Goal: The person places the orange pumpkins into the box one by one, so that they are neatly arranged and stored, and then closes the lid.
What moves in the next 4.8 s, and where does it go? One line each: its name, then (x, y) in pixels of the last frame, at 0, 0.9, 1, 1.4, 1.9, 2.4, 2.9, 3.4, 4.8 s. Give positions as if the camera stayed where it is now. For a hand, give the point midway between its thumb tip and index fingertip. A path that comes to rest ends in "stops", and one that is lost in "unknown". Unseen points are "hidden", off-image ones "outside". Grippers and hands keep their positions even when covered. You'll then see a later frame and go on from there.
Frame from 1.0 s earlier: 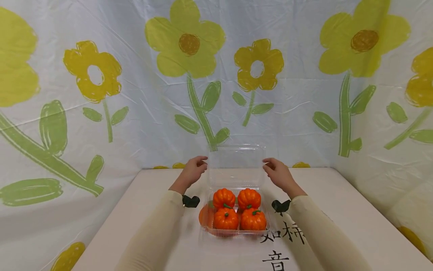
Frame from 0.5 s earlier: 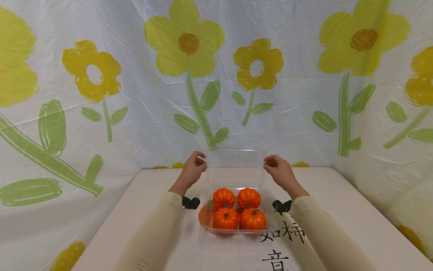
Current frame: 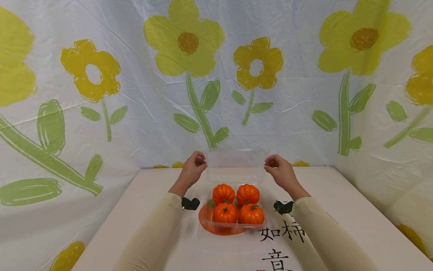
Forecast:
left hand: (206, 163) (204, 170) (203, 172) (201, 179) (201, 185) (201, 191) (202, 195) (203, 201) (206, 204)
right hand: (267, 165) (264, 170) (264, 172) (266, 182) (267, 189) (268, 194) (268, 193) (269, 197) (266, 202)

